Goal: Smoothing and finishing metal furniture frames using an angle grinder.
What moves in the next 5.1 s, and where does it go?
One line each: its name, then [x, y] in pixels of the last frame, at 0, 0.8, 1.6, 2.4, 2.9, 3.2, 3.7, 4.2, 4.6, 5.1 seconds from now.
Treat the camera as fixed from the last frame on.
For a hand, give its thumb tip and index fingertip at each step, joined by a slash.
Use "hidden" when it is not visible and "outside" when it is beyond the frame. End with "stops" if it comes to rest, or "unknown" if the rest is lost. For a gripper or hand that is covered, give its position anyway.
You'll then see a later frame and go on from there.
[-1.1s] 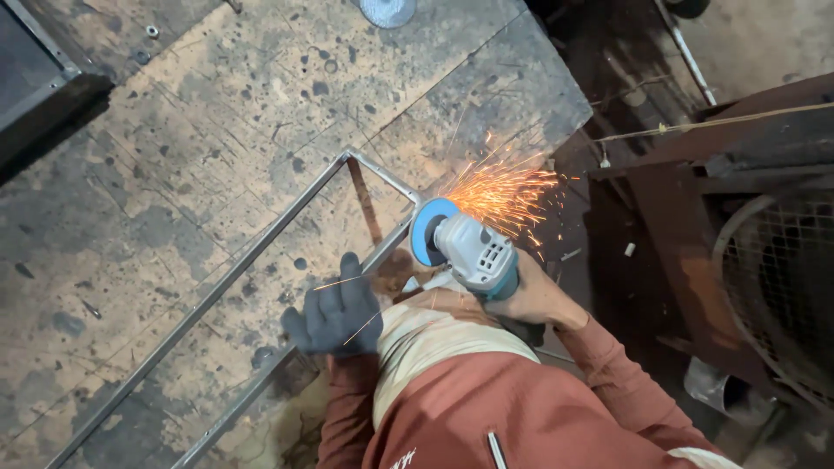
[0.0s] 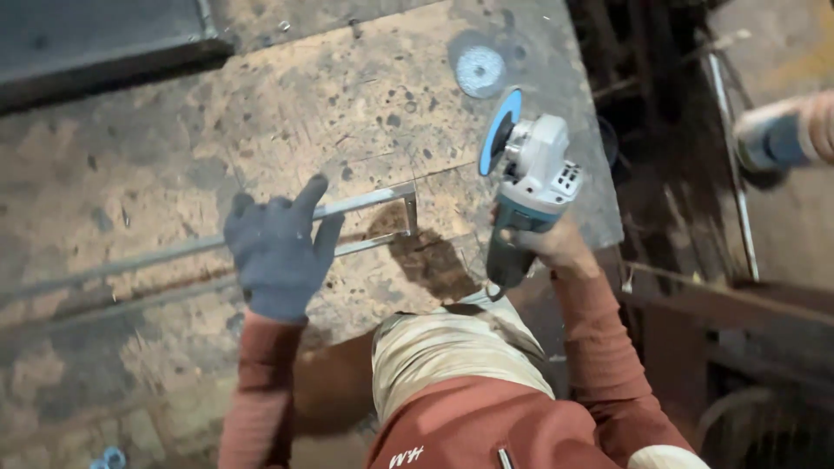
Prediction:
angle grinder with blue disc: [532, 193] [476, 215] [483, 211] [475, 229] [486, 204] [487, 208] [488, 209] [487, 208] [484, 206] [481, 200]
long rectangular metal frame: [195, 267] [240, 226] [224, 221] [236, 220] [241, 217] [233, 218] [240, 223] [249, 216] stops
left hand: [336, 213]/[318, 187] [391, 193]/[362, 188] [386, 191]/[366, 184] [392, 185]/[370, 177] [394, 185]/[369, 180] [391, 188]/[367, 183] [390, 190]/[366, 193] [401, 188]/[377, 185] [394, 191]/[375, 188] [385, 190]/[365, 185]
right hand: [505, 238]/[507, 192] [489, 246]/[454, 212] [496, 245]/[465, 215] [498, 257]/[455, 223] [499, 237]/[467, 210] [503, 240]/[471, 218] [496, 241]/[467, 217] [496, 240]/[468, 211] [497, 239]/[465, 203] [496, 234]/[457, 205]

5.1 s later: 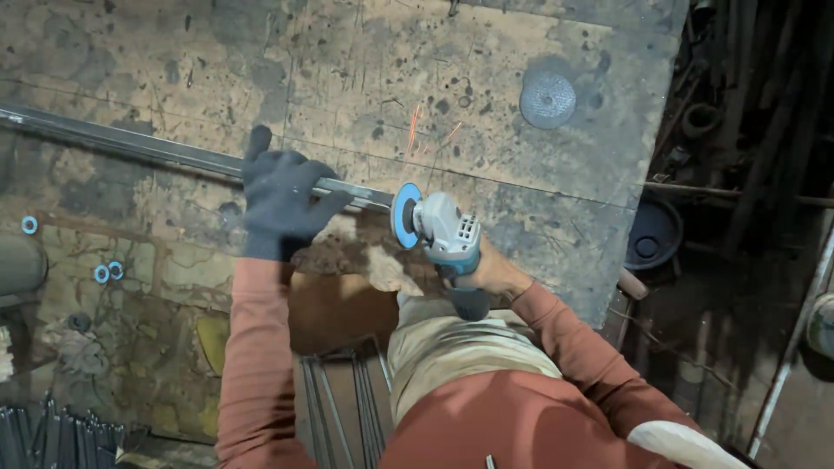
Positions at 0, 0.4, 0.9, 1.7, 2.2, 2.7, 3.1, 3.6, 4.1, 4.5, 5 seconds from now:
angle grinder with blue disc: [452, 245] [453, 246] [450, 249] [451, 250] [455, 242] [457, 236] [459, 237] [459, 233] [460, 231] [462, 225] [461, 223]
right hand: [448, 283]/[429, 237] [454, 285]/[434, 245] [450, 287]/[432, 245] [445, 288]/[432, 240] [450, 280]/[439, 234] [453, 276]/[439, 232] [453, 276]/[440, 230] [457, 273]/[449, 227] [458, 271]/[446, 228] [456, 264]/[455, 220] [451, 262]/[446, 218]

